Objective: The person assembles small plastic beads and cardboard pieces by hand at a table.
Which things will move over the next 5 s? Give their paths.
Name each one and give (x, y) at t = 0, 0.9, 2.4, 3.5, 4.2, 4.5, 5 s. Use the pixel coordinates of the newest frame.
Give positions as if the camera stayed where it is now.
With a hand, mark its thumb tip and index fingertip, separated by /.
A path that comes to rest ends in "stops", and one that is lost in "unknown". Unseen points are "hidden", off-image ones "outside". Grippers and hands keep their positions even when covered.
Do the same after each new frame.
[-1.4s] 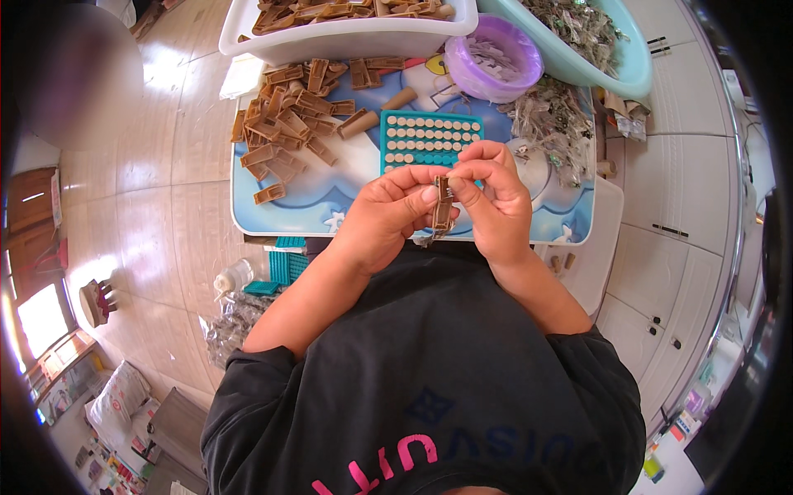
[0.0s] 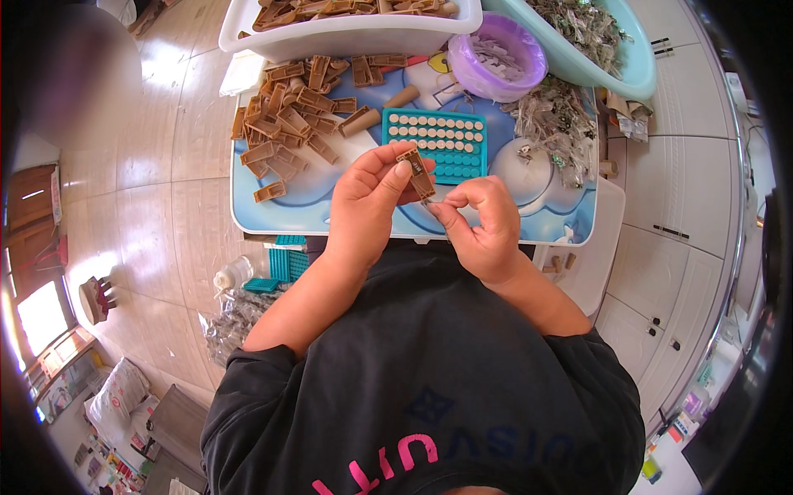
brown plastic casing half: (418, 174) (415, 175) (422, 191) hidden (418, 186) (417, 186) (416, 193)
small wire light insert: (430, 205) (433, 245) (419, 234) hidden (419, 234) stops
small round button cell: (458, 146) (458, 146) (458, 146) (458, 146) (447, 144) (449, 145) (418, 176)
left hand: (405, 160)/(413, 146) (409, 167)/(417, 154) (414, 174)/(426, 164) unknown
right hand: (436, 204)/(453, 201) (421, 220)/(424, 197) (439, 180)/(446, 172) (463, 152)/(467, 144) (451, 156)/(450, 143) (455, 151)/(457, 145) (428, 178)/(437, 172)

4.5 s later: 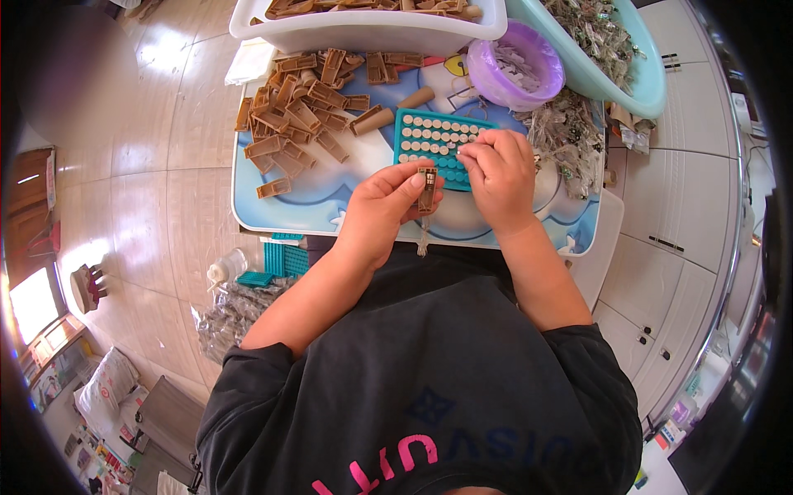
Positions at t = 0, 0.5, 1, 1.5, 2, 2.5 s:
brown plastic casing half: (426, 189) (425, 197) (404, 194) (374, 197) (368, 201) (381, 204)
small wire light insert: (424, 236) (421, 239) (399, 244) (380, 247) (370, 249) (378, 249)
small round button cell: (460, 150) (429, 180) hidden hidden hidden hidden
brown plastic cover half: (304, 116) (304, 116) (304, 116) (304, 116) (385, 118) (484, 133)
left hand: (419, 175)/(430, 164) (420, 177)/(431, 167) (412, 182)/(415, 165) (372, 173)/(387, 170) (366, 175)/(378, 168) (382, 171)/(394, 170)
right hand: (465, 156)/(468, 151) (438, 183)/(449, 177) (427, 185)/(430, 180) (356, 138)/(357, 119) (320, 124)/(325, 112) (487, 160)/(489, 128)

